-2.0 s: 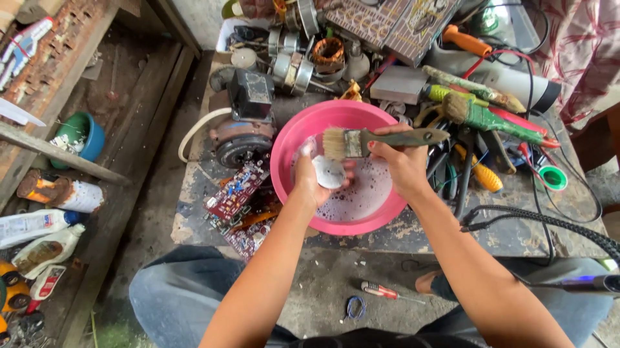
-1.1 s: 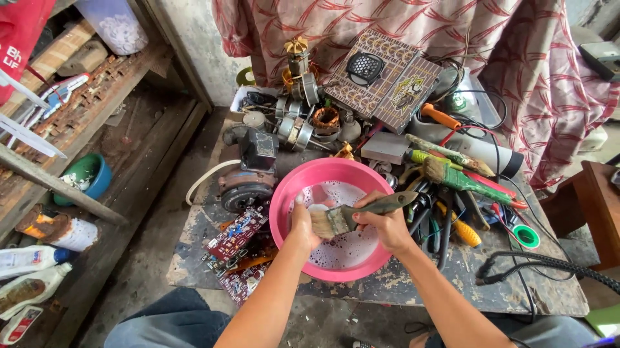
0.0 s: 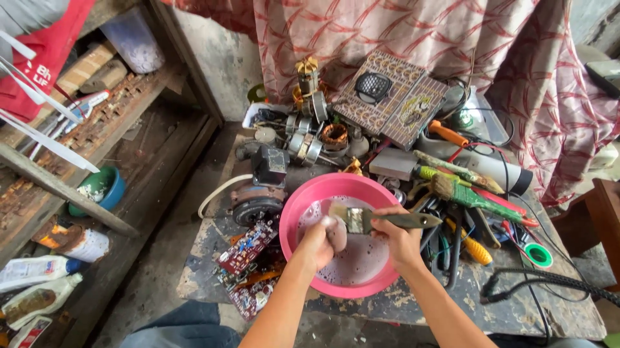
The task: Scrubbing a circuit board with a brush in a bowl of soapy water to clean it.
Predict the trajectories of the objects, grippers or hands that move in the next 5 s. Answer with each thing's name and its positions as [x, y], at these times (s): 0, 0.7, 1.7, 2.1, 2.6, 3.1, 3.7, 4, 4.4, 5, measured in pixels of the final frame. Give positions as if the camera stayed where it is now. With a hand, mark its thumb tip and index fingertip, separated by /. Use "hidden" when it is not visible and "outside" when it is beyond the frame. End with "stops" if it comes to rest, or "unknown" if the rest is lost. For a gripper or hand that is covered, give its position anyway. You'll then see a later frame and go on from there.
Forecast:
paintbrush with dark olive handle: [380, 220] [369, 229] [374, 232] [373, 237] [368, 240] [375, 229] [376, 231] [380, 229] [376, 236] [373, 235]
left hand: [335, 222]/[334, 225] [321, 216]/[317, 217] [322, 218]/[325, 218] [316, 219]/[322, 221] [316, 216]/[319, 221] [319, 217]/[327, 219] [328, 217]/[323, 214] [317, 214]/[315, 227] [312, 222]/[319, 229] [323, 208]/[334, 214]
right hand: [372, 221]/[375, 213] [358, 229]/[358, 224] [368, 233]/[368, 226] [364, 238]/[363, 230] [361, 239]/[361, 230] [367, 228]/[366, 220] [367, 230]/[367, 223] [373, 228]/[373, 220] [364, 235]/[365, 226] [364, 234]/[367, 227]

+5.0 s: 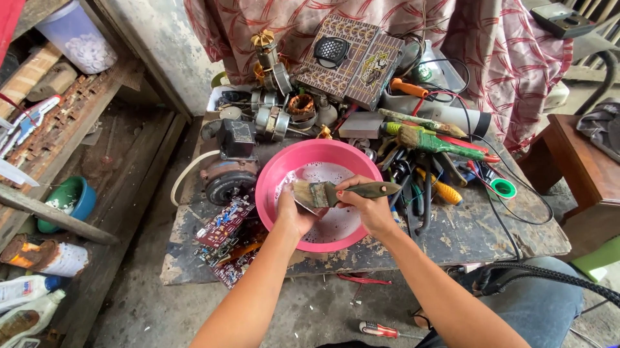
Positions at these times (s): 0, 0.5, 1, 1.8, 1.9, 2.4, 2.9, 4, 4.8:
paintbrush with dark olive handle: [344, 193] [344, 191] [348, 187] [347, 194] [355, 188] [352, 192] [346, 202] [347, 206] [342, 201]
right hand: [335, 193]/[337, 186] [336, 190]/[339, 184] [340, 188]/[340, 182] [342, 193]/[343, 186] [348, 187]/[348, 181] [344, 192]/[346, 186] [338, 201]/[341, 195] [337, 206]/[338, 201] [337, 205]/[333, 199]

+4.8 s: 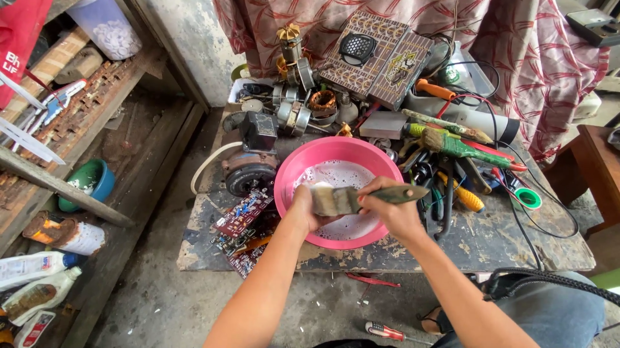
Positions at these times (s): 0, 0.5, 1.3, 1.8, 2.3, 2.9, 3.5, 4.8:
paintbrush with dark olive handle: [366, 198] [385, 181] [392, 180] [383, 190] [395, 181] [395, 192] [398, 192] [391, 183]
small white round disc: [323, 195] [321, 198] [327, 215] [330, 190] [329, 179] [317, 197] [242, 190] [227, 213]
left hand: [317, 181]/[330, 189] [325, 174]/[323, 187] [329, 205]/[316, 200] [319, 193]/[325, 184] [328, 188]/[329, 184] [308, 208]/[309, 201] [228, 200]/[235, 200] [338, 211]/[335, 179]
right hand: [360, 201]/[357, 195] [377, 182]/[376, 175] [383, 179]/[386, 174] [380, 189]/[378, 183] [387, 181]/[386, 174] [388, 189]/[388, 186] [390, 190]/[390, 186] [386, 182]/[386, 177]

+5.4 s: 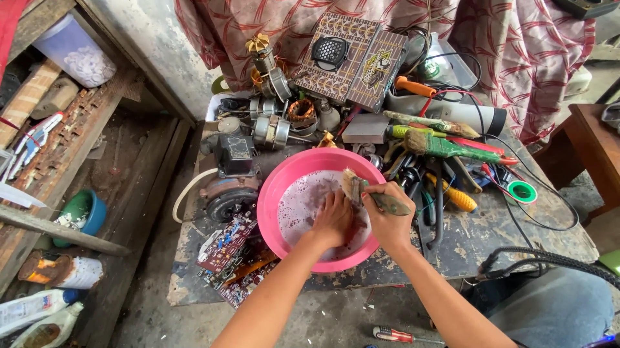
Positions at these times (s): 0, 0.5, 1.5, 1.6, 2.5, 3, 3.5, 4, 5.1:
paintbrush with dark olive handle: [373, 195] [379, 188] [355, 208] [362, 202] [365, 202] [375, 199] [353, 207] [355, 206] [371, 199]
white round LED circuit board: hidden [337, 215] [315, 204] [323, 214] [310, 204] [311, 211] [303, 210] [312, 214] [320, 217]
left hand: [351, 215]/[347, 209] [315, 208]/[316, 204] [307, 211]/[310, 205] [311, 214]/[316, 206] [301, 213]/[303, 210] [296, 207]/[305, 197] [296, 184]/[317, 192] [289, 186]/[313, 200] [316, 229]/[310, 216]
right hand: [368, 191]/[366, 191] [370, 184]/[375, 178] [348, 206]/[346, 201] [357, 199]/[354, 195] [356, 201]/[356, 196] [371, 194]/[373, 193] [346, 205]/[348, 200] [348, 204]/[350, 199] [365, 193]/[369, 192]

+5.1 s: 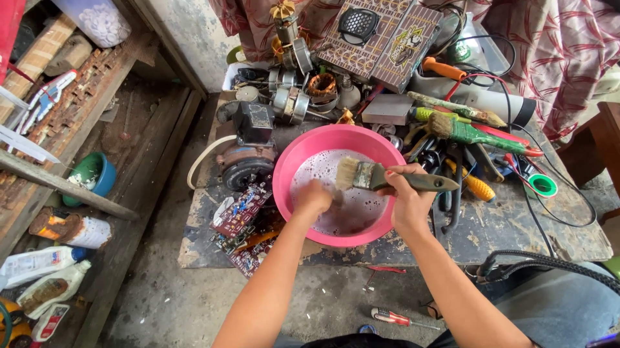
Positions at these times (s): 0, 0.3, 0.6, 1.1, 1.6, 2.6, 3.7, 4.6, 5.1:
paintbrush with dark olive handle: [392, 179] [392, 178] [381, 183] [383, 182] [377, 188] [389, 180] [386, 178] [389, 178] [362, 190]
white round LED circuit board: [332, 196] [334, 197] [331, 194] [333, 190] [326, 188] hidden [323, 183] [338, 192] [334, 185]
left hand: [328, 207]/[322, 194] [320, 188]/[319, 184] [319, 184]/[318, 174] [317, 176]/[318, 177] [312, 176]/[314, 176] [333, 208]/[332, 198] [326, 184]/[321, 177] [326, 189]/[332, 187] [327, 187]/[335, 190]
right hand: [387, 172]/[391, 171] [388, 172]/[391, 170] [371, 181]/[373, 177] [374, 178]/[375, 173] [370, 186]/[372, 180] [383, 176]/[383, 173] [381, 176]/[382, 175] [385, 173]/[387, 170] [349, 188]/[343, 180]

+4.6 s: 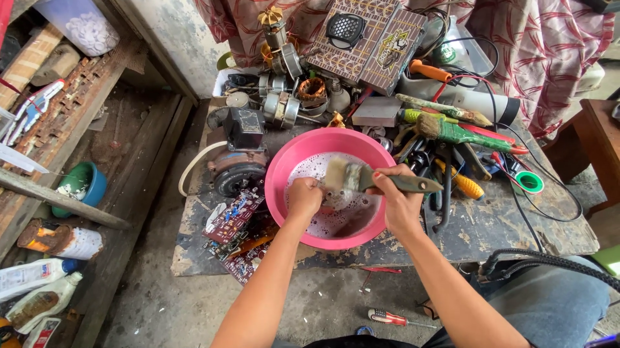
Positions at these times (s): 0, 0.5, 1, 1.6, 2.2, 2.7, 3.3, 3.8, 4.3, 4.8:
paintbrush with dark olive handle: [379, 180] [353, 192] [378, 184] [382, 184] [382, 185] [383, 184] [383, 185] [387, 184] [386, 183] [388, 177]
white round LED circuit board: [330, 194] [326, 188] [324, 194] [310, 195] [300, 204] [267, 186] [243, 199] stops
left hand: [318, 192]/[324, 189] [319, 190]/[327, 193] [320, 198]/[313, 197] [295, 207]/[299, 204] [282, 218]/[283, 218] [259, 199]/[261, 202] [231, 201]/[224, 208] [326, 188]/[318, 161] [340, 210]/[339, 196] [328, 196]/[319, 179]
right hand: [375, 175]/[376, 172] [340, 191]/[334, 183] [365, 177]/[361, 170] [369, 176]/[365, 169] [368, 179]/[365, 174] [368, 175]/[367, 170] [370, 178]/[367, 171] [373, 174]/[375, 167] [374, 173]/[374, 167] [375, 168]/[377, 163]

